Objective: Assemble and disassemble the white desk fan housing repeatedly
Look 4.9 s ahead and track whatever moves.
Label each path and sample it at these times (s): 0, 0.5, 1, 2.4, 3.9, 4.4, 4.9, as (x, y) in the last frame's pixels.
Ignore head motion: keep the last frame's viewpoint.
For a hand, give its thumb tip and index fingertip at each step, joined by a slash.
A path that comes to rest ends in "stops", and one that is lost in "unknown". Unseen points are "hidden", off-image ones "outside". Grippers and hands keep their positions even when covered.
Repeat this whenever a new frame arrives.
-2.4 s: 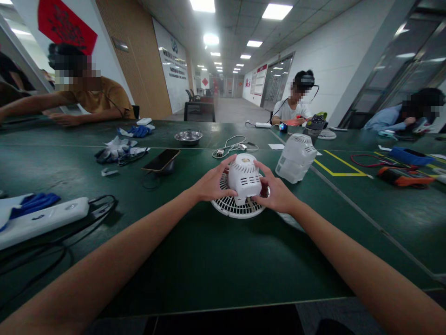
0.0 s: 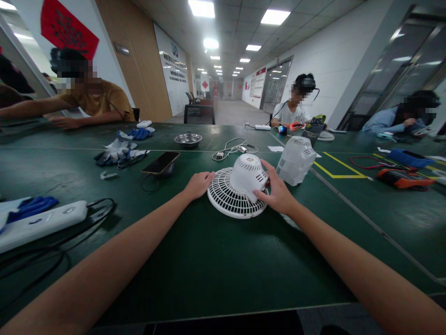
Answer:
white round fan grille with motor: (237, 195) (237, 194) (237, 194) (237, 195) (239, 177) (234, 183) (230, 181)
white vented motor cover: (249, 177) (249, 177) (249, 177) (249, 177) (254, 181) (274, 171) (274, 179)
left hand: (216, 172)/(211, 184) (215, 172)/(211, 184) (216, 172)/(211, 184) (215, 172)/(211, 184) (220, 169)/(219, 170) (219, 172)/(216, 174) (217, 172)/(215, 175)
right hand: (254, 191)/(260, 160) (254, 191)/(260, 160) (254, 191)/(261, 160) (253, 191)/(260, 160) (261, 176)/(246, 182) (268, 182)/(275, 163) (297, 168)/(322, 154)

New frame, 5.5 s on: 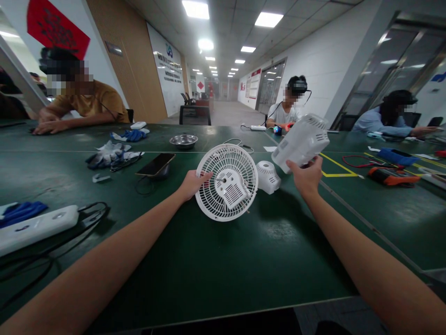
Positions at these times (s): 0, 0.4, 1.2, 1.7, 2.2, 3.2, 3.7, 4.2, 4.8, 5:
white vented motor cover: (268, 177) (268, 177) (287, 174) (290, 177) (288, 178) (288, 178) (290, 176) stops
white vented motor cover: (310, 136) (276, 149) (301, 147) (305, 148) (308, 138) (261, 179) (261, 179) (260, 176) (263, 174) (263, 174)
white vented motor cover: (291, 153) (271, 168) (293, 163) (295, 165) (295, 162) (295, 162) (302, 157) stops
right hand: (287, 161)/(306, 155) (268, 172)/(284, 163) (298, 160)/(317, 150) (302, 157)/(320, 148) (299, 158)/(325, 144) (293, 164)/(320, 150) (293, 165)/(317, 153) (255, 186)/(258, 165) (247, 181)/(238, 190) (244, 183)/(234, 188)

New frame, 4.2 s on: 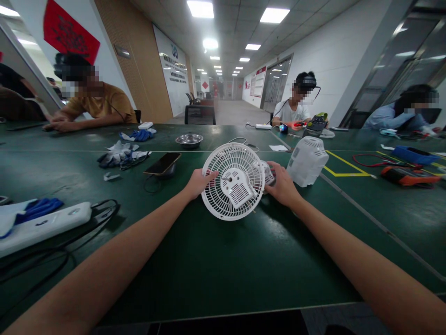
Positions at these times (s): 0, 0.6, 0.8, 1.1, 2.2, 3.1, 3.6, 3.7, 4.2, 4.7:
white round fan grille with motor: (233, 181) (233, 181) (232, 180) (237, 174) (230, 196) stops
white vented motor cover: (266, 175) (270, 173) (270, 173) (270, 173) (265, 171) (267, 166) stops
left hand: (218, 172)/(217, 175) (218, 171)/(215, 175) (216, 169)/(214, 174) (199, 157)/(215, 170) (216, 173)/(217, 177) stops
right hand: (261, 185)/(264, 164) (253, 180)/(244, 190) (250, 182)/(241, 188) (259, 177)/(266, 165) (266, 178)/(278, 162) (282, 164)/(271, 168) (279, 164)/(270, 169) stops

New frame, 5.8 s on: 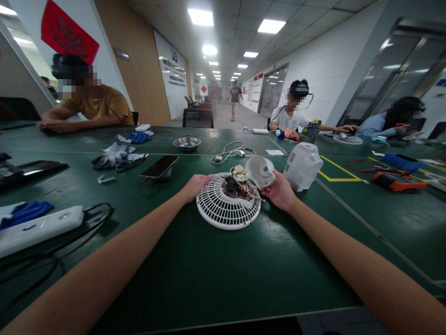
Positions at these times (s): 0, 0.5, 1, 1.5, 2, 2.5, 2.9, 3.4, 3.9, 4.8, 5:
white round fan grille with motor: (229, 200) (229, 200) (231, 201) (232, 204) (231, 208) (230, 213) (230, 212) (230, 211) (230, 211) (240, 205) (239, 206)
white vented motor cover: (261, 172) (260, 173) (270, 164) (244, 178) (244, 182) stops
left hand: (216, 176)/(214, 182) (214, 176)/(213, 183) (222, 186)/(231, 179) (227, 186)/(234, 169) (229, 188)/(231, 183) (235, 201)/(236, 179) (236, 200)/(237, 179) (235, 203)/(239, 177) (236, 200)/(239, 176) (235, 206)/(239, 162) (237, 206)/(241, 166)
right hand: (272, 170)/(264, 174) (272, 171)/(265, 176) (282, 166)/(277, 167) (250, 192)/(255, 163) (248, 197)/(252, 165) (247, 200)/(250, 170) (246, 201)/(251, 171) (245, 202)/(249, 170) (245, 201)/(250, 169) (253, 204)/(252, 167) (252, 207)/(249, 170)

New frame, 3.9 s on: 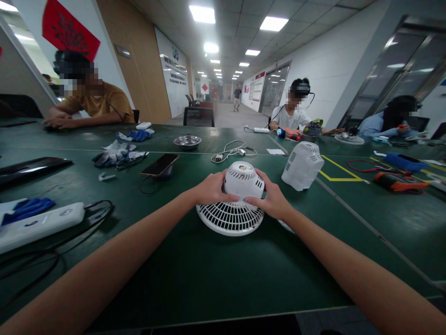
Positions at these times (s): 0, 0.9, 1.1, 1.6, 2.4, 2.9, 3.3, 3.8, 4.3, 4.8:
white round fan grille with motor: (230, 209) (240, 203) (240, 204) (240, 204) (243, 196) (240, 194) (240, 194) (240, 195) (240, 182) (238, 179)
white vented motor cover: (243, 182) (244, 182) (244, 183) (245, 185) (250, 177) (251, 175) (251, 175) (251, 175) (261, 164) (254, 182)
left hand: (236, 199)/(240, 174) (236, 205)/(240, 160) (237, 204)/(241, 164) (240, 205)/(241, 167) (236, 190)/(237, 166) (219, 176)/(220, 176) (219, 176)/(219, 175) (219, 177)/(220, 175) (206, 165)/(217, 166) (223, 182)/(221, 182)
right hand: (245, 199)/(251, 168) (253, 203)/(253, 165) (253, 205)/(250, 168) (253, 205)/(250, 170) (256, 188)/(260, 160) (252, 192)/(262, 164) (252, 193)/(261, 165) (252, 194)/(261, 165) (260, 179)/(265, 165) (261, 178)/(246, 184)

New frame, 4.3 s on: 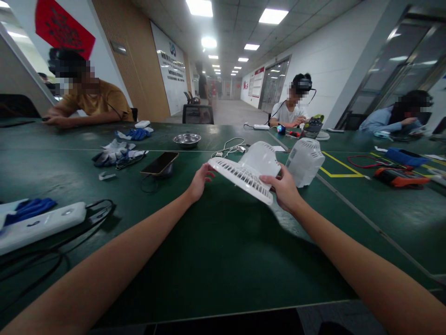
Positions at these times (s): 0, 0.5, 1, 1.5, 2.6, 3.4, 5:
white round fan grille with motor: (240, 180) (239, 176) (241, 179) (240, 179) (235, 176) (228, 174) (229, 175)
white vented motor cover: (261, 161) (254, 180) (256, 185) (254, 185) (273, 167) (272, 174) (300, 180)
white vented motor cover: (307, 156) (307, 156) (307, 156) (307, 156) (307, 156) (306, 158) (315, 148)
left hand: (206, 163)/(217, 164) (223, 180)/(221, 180) (224, 181)/(221, 181) (223, 179)/(221, 179) (221, 176)/(217, 179) (213, 178)/(212, 176) (215, 177)/(214, 175)
right hand: (260, 176)/(266, 162) (261, 175)/(246, 182) (260, 178)/(248, 178) (257, 177)/(249, 175) (268, 177)/(278, 159) (296, 175)/(322, 161) (307, 161)/(331, 150)

